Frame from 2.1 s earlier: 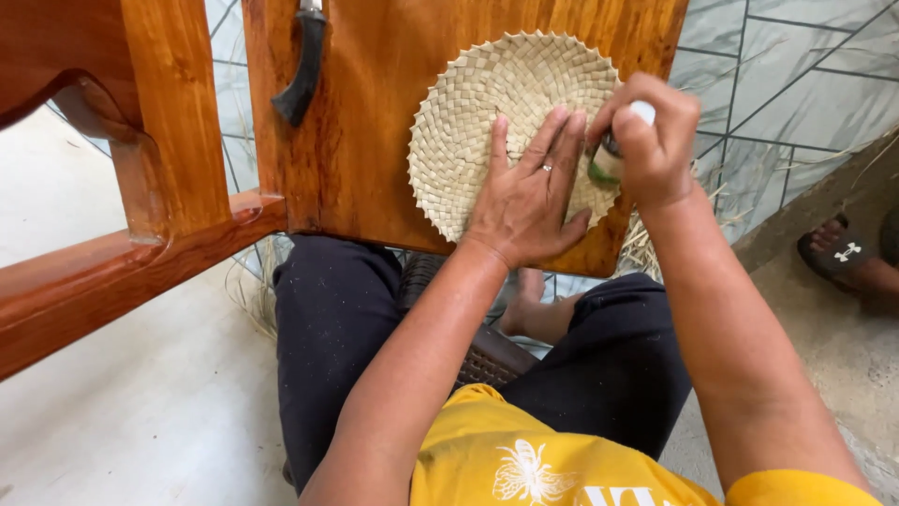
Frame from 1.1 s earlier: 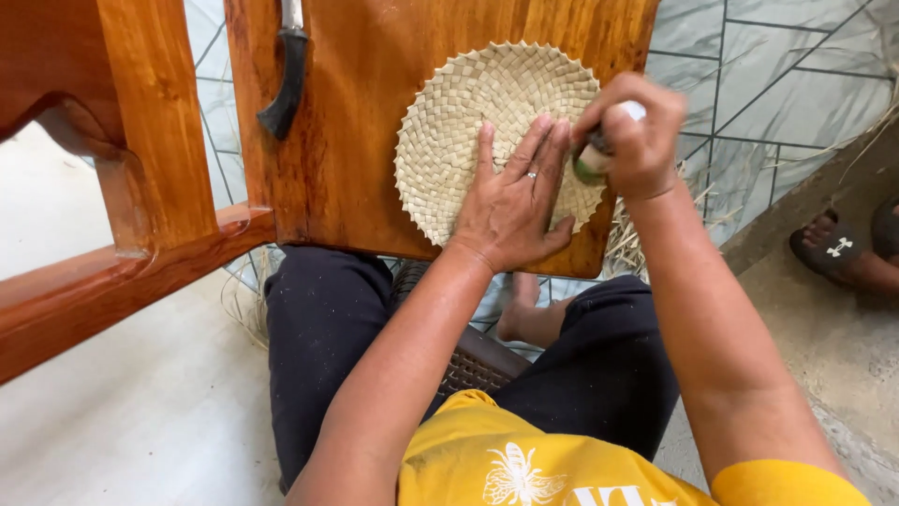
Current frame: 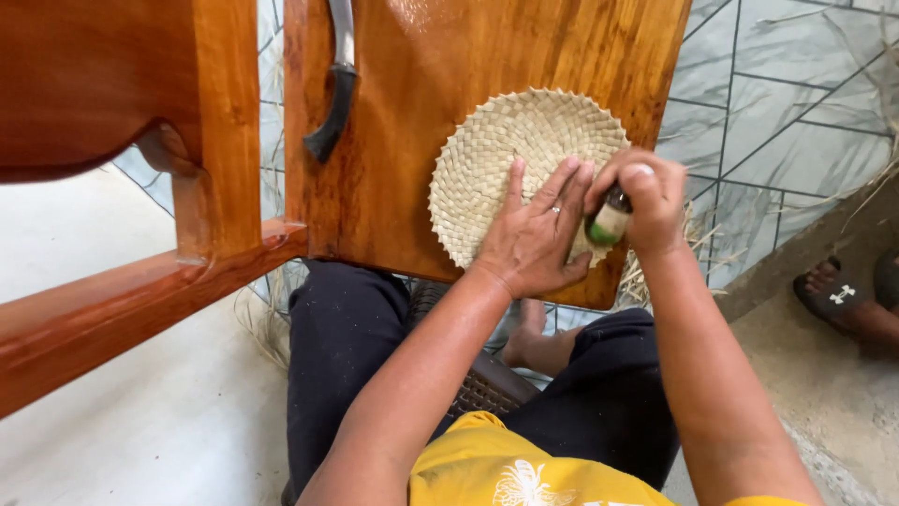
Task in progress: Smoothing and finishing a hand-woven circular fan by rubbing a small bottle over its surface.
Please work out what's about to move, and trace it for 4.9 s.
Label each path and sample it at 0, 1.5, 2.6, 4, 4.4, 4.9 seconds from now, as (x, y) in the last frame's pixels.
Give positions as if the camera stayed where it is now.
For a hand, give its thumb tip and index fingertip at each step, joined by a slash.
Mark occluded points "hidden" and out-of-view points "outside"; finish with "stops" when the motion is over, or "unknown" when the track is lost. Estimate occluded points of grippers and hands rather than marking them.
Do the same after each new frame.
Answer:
round woven straw fan: (531, 183) (537, 201) (542, 193) stops
small brown bottle with white cap: (615, 209) outside hidden hidden hidden hidden
left hand: (584, 256)/(590, 171) (554, 233)/(571, 219) (429, 231)/(432, 234) (427, 230)/(427, 224) (431, 231)/(432, 232) (454, 243)/(447, 238)
right hand: (616, 167)/(587, 191) (568, 159)/(572, 153) (559, 172)/(562, 173) (555, 173)/(560, 176) (553, 174)/(559, 175) (528, 188)/(535, 188)

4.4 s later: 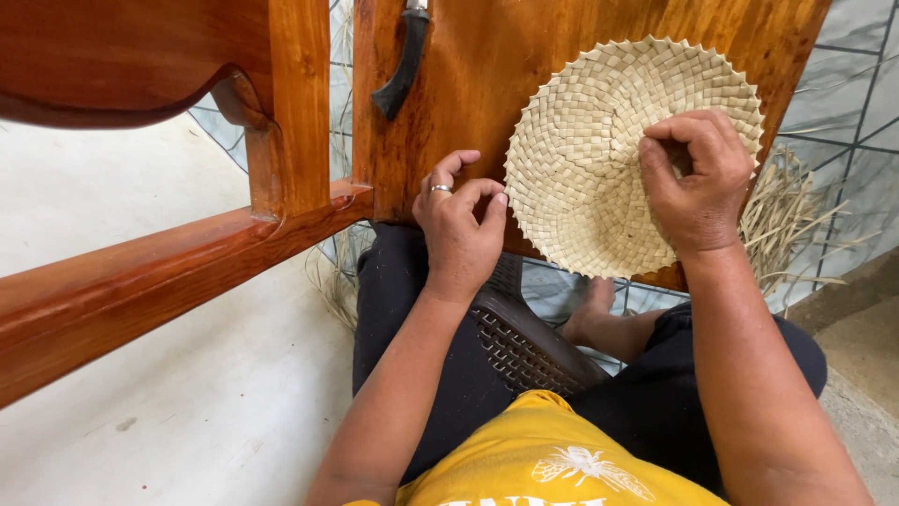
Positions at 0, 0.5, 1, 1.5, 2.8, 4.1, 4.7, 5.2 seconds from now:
round woven straw fan: (634, 156) (635, 159) (632, 149) (644, 152) (653, 161) (660, 161) (663, 163) (665, 173)
left hand: (499, 199)/(501, 200) (524, 212)/(516, 207) (524, 204)/(523, 193) (536, 204)/(539, 200) (543, 202)/(539, 190) (553, 201)/(547, 192) stops
right hand: (647, 134)/(655, 135) (615, 151)/(623, 151) (534, 190)/(533, 190) (545, 181)/(550, 186) (555, 186)/(550, 186) (567, 181)/(565, 193) (561, 184)/(563, 173) (572, 187)/(571, 190)

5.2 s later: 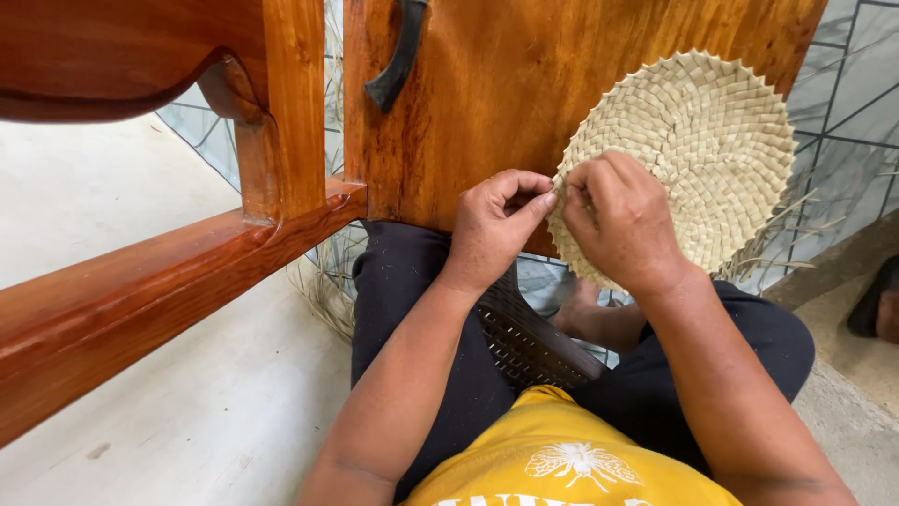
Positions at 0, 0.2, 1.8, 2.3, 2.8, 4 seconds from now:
round woven straw fan: (671, 169) (656, 146) hidden hidden hidden (696, 299)
left hand: (555, 195)/(553, 184) (529, 183)/(527, 172) (387, 294)/(357, 258) (312, 401)/(295, 388) (39, 344)/outside (356, 347)/(360, 320)
right hand: (574, 184)/(575, 187) (546, 264)/(545, 263) unknown

